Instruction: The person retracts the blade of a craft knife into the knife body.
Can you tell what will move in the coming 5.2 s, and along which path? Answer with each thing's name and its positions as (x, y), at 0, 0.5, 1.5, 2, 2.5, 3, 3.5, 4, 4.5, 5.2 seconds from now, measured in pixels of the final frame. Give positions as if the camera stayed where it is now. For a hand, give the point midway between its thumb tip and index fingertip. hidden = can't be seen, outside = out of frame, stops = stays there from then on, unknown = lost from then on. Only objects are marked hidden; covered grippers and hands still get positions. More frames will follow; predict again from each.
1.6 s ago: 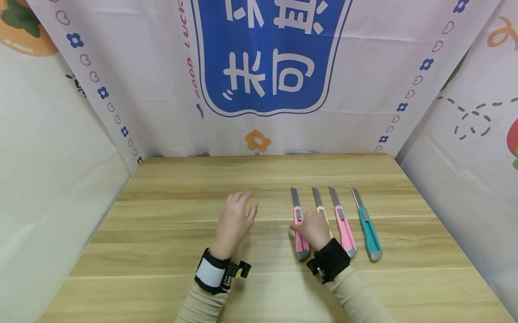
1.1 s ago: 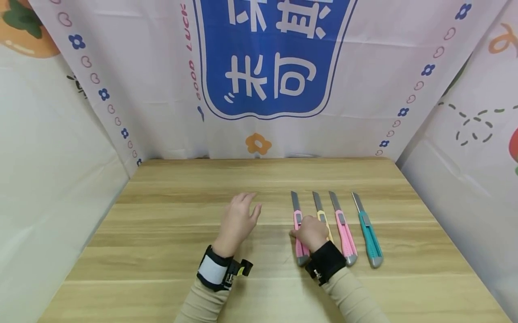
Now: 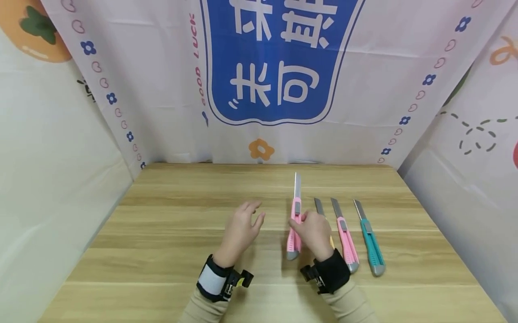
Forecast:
pink craft knife: (295, 223) (295, 215) (286, 210) (289, 211) (285, 212) (283, 214) stops
left hand: (257, 208) (278, 225) (281, 243) (283, 245) (279, 245) (277, 250) stops
right hand: (288, 224) (287, 212) (278, 205) (281, 190) (274, 189) (270, 191) stops

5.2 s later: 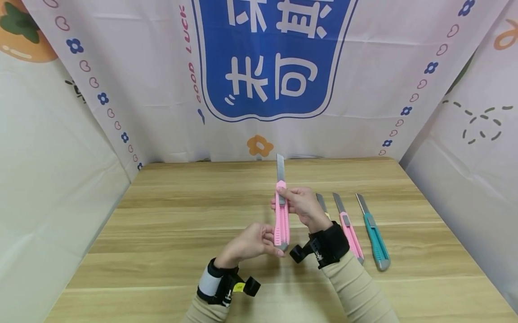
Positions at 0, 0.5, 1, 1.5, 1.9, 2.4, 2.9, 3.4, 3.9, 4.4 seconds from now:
left hand: (277, 249) (277, 246) (275, 243) (274, 242) (275, 242) (275, 241) (273, 235) stops

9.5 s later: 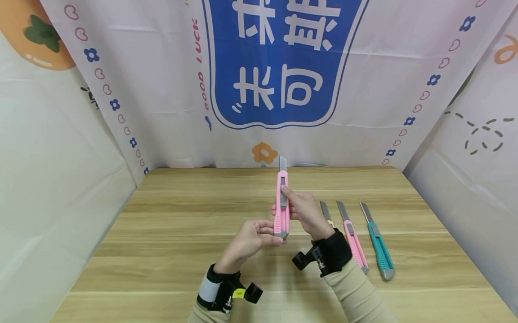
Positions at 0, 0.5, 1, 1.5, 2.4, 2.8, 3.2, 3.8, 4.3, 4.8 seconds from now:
left hand: (275, 234) (275, 235) (276, 234) (276, 233) (282, 235) stops

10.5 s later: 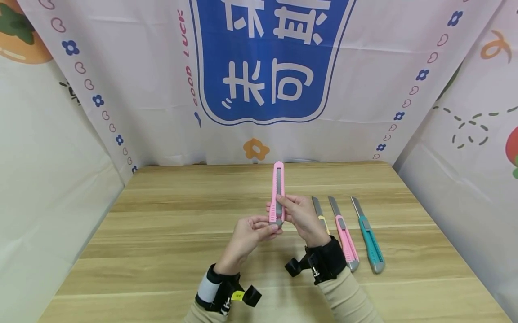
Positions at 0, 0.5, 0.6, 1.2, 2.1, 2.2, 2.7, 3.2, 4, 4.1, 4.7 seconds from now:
pink craft knife: (278, 194) (277, 194) (277, 195) (275, 194) (277, 191) (277, 191) (282, 193) (297, 211) (295, 240) stops
left hand: (270, 224) (270, 223) (270, 223) (269, 223) (270, 221) (270, 220) (275, 221) (257, 208) (252, 204) stops
right hand: (267, 196) (266, 197) (266, 198) (264, 200) (268, 197) (268, 198) (272, 200) (288, 219) (288, 250) stops

